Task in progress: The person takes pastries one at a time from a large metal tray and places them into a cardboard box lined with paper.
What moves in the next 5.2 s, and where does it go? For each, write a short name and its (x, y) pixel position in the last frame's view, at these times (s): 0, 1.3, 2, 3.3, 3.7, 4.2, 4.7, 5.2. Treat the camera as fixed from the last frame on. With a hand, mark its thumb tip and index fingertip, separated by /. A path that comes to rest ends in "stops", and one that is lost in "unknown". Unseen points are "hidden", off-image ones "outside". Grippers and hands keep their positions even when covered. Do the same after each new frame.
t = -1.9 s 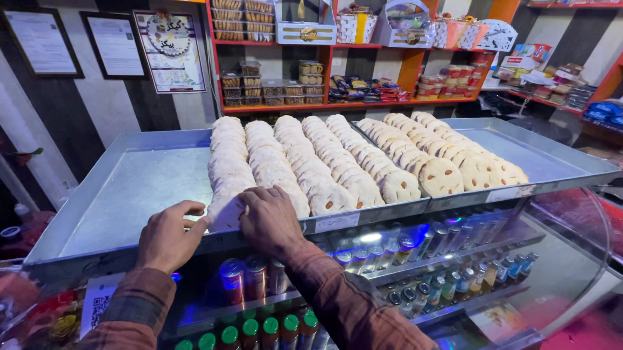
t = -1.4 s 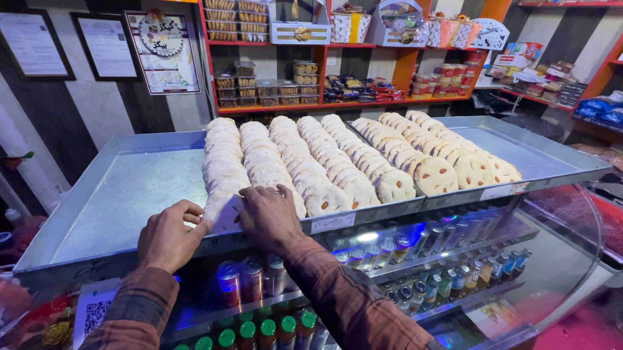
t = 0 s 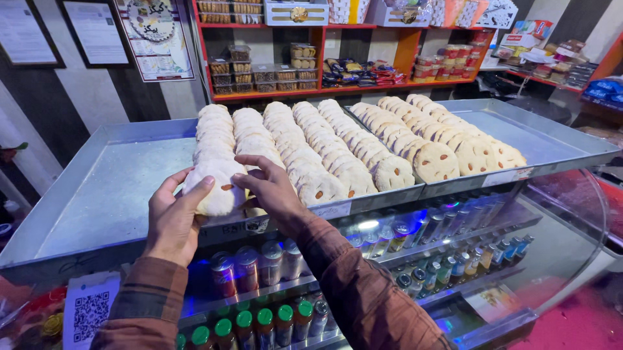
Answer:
round almond-topped pastry: (215, 189) (326, 227) outside outside outside outside outside outside
left hand: (213, 177)/(197, 166) (326, 226)/(314, 199) outside/(452, 347) outside outside outside outside outside
right hand: (232, 177)/(235, 159) (332, 220)/(332, 214) outside outside outside outside outside outside

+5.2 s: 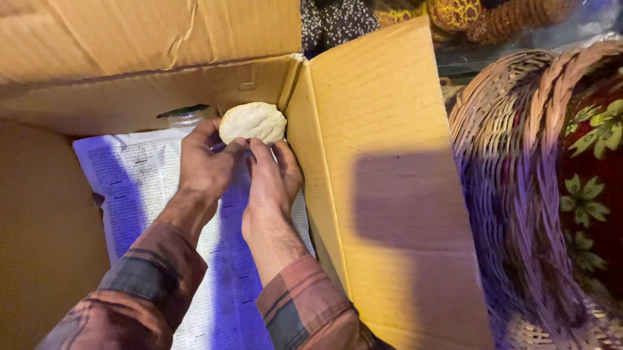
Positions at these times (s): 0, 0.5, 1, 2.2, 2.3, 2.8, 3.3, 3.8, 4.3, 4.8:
left hand: (245, 139)/(237, 123) (244, 139)/(239, 127) (224, 140)/(216, 130) (233, 180)/(232, 172) (232, 199)/(236, 195) (205, 317)/(221, 310) outside outside unknown
right hand: (245, 132)/(266, 134) (244, 152)/(274, 146) (243, 161)/(269, 144) (233, 192)/(233, 179) (231, 210)/(228, 197) (217, 330)/(202, 316) outside outside unknown

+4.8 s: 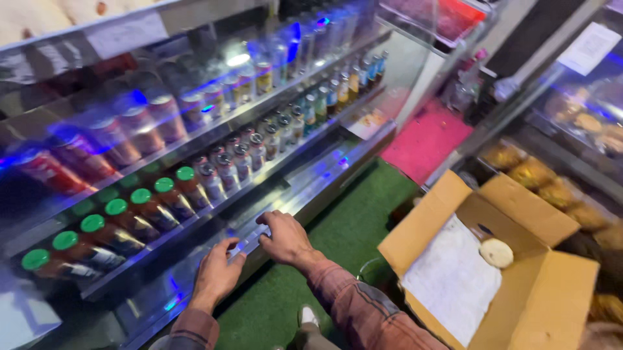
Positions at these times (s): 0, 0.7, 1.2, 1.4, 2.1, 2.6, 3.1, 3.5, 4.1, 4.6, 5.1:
left hand: (243, 255)/(240, 241) (140, 200)/(132, 188) outside outside outside outside outside outside outside outside outside
right hand: (264, 237)/(259, 223) (126, 168)/(120, 163) outside outside outside outside outside outside outside outside outside

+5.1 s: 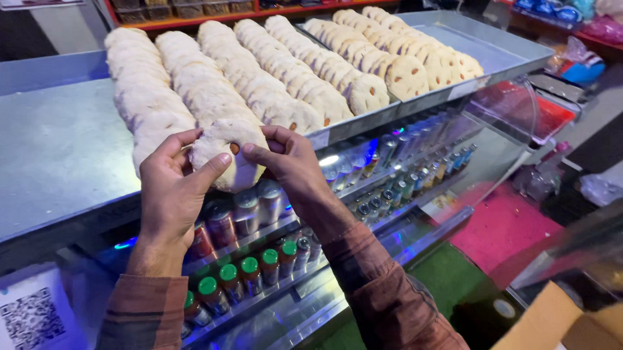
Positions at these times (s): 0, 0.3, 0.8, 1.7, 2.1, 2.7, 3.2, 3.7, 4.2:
round almond-topped pastry: (229, 154) (309, 181) (415, 278) outside outside outside outside outside outside
left hand: (232, 156)/(207, 130) (314, 183)/(298, 155) (418, 280)/(408, 258) outside outside outside outside outside outside
right hand: (236, 148)/(242, 134) (322, 178)/(324, 167) (427, 278)/(428, 272) outside outside outside outside outside outside

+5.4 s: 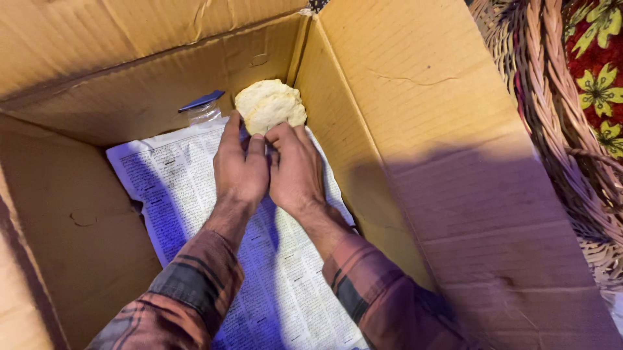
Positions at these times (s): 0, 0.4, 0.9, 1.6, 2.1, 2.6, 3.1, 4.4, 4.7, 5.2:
left hand: (257, 136)/(235, 113) (254, 155)/(233, 121) (266, 248)/(262, 227) outside outside outside unknown
right hand: (275, 155)/(267, 141) (280, 173)/(267, 149) (278, 247)/(269, 230) outside outside unknown

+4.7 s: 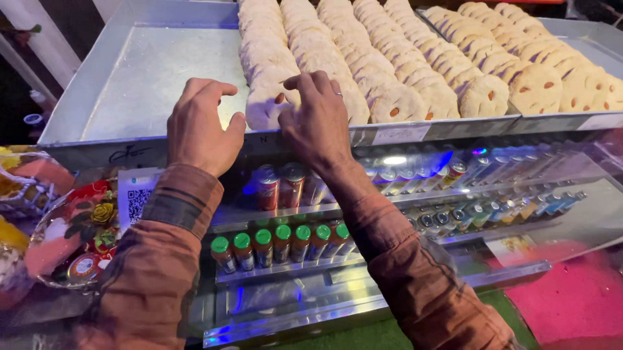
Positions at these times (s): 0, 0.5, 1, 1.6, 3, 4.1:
round almond-topped pastry: (272, 109) (272, 109) (269, 108) (269, 108) (259, 81) (278, 88)
left hand: (237, 116)/(233, 94) (252, 109)/(245, 88) (252, 104)/(241, 95) (258, 113)/(256, 101) (249, 90)/(235, 65) (267, 96)/(251, 65)
right hand: (289, 110)/(289, 87) (305, 112)/(300, 95) (294, 104)/(288, 86) (289, 100)/(290, 84) (269, 85)/(274, 71) (288, 82)/(297, 67)

